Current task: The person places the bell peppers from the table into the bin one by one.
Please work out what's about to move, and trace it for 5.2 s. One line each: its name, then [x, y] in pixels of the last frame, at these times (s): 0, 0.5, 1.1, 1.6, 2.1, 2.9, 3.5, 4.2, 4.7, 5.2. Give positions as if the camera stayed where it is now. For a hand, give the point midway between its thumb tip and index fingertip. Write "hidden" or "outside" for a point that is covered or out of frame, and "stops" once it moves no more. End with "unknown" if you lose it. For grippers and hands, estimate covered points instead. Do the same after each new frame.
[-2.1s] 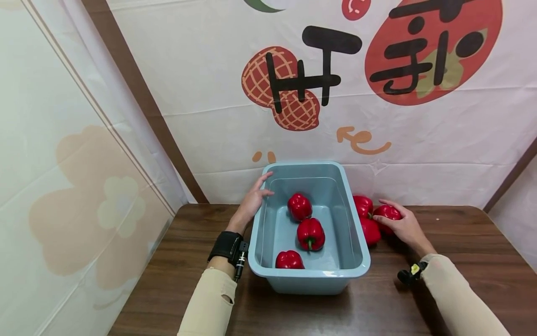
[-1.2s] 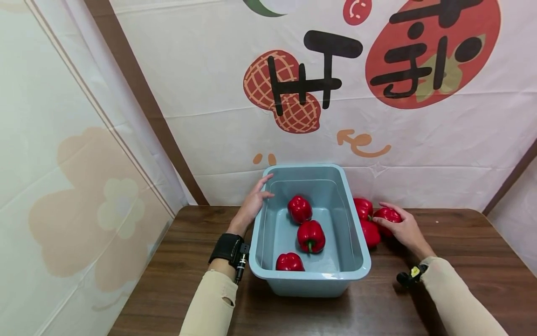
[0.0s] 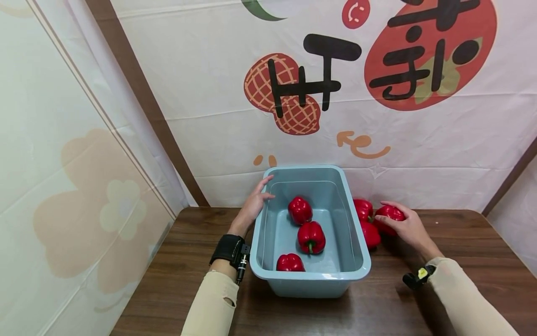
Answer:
red bell pepper: [389, 219] [391, 218] [392, 214] [393, 211] [392, 209] [389, 207] [387, 206] [386, 203] [385, 199] [383, 196]
right hand: [369, 209] [370, 207] [372, 204] [373, 201] [371, 200] [368, 198] [364, 196] [363, 193] [363, 190] [361, 187]

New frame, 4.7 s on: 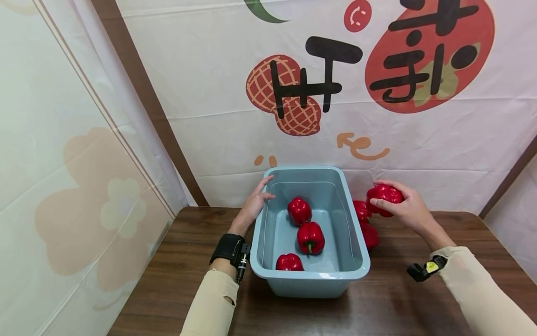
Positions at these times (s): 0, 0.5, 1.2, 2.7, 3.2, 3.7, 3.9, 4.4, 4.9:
red bell pepper: [384, 200] [383, 197] [379, 194] [364, 194] [358, 196] [350, 198] [346, 199] [336, 204] [331, 210]
right hand: [363, 191] [361, 188] [356, 186] [342, 187] [336, 189] [328, 194] [323, 196] [315, 203] [309, 210]

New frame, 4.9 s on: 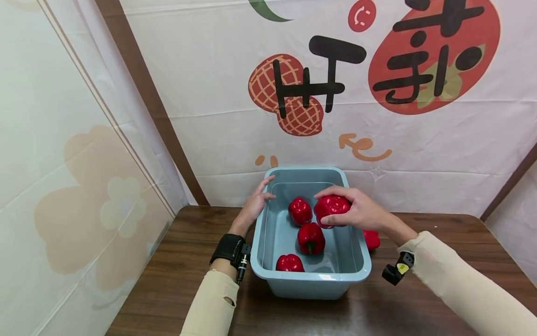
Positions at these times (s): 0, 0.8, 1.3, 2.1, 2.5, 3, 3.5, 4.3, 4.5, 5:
red bell pepper: [332, 211] [330, 218] [330, 220] [329, 226] [328, 228] [327, 231] [326, 242] [323, 258] stops
right hand: [310, 211] [307, 217] [305, 219] [303, 224] [303, 228] [302, 231] unknown

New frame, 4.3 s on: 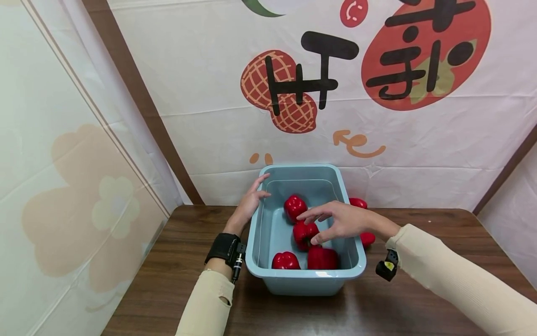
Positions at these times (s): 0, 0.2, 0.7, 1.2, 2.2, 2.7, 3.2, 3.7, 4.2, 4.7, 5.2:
right hand: [295, 230] [296, 229] [298, 223] [318, 201] [349, 213] [344, 221] [343, 226] stops

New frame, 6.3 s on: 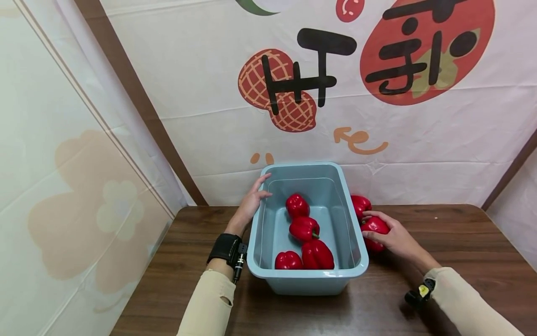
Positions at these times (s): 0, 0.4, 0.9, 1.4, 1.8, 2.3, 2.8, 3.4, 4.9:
red bell pepper: [375, 233] [375, 232] [379, 229] [383, 224] [387, 222] [386, 218] [385, 215] [386, 211] [381, 205]
right hand: [353, 223] [352, 221] [356, 219] [359, 215] [362, 212] [362, 208] [362, 205] [361, 201] [357, 196]

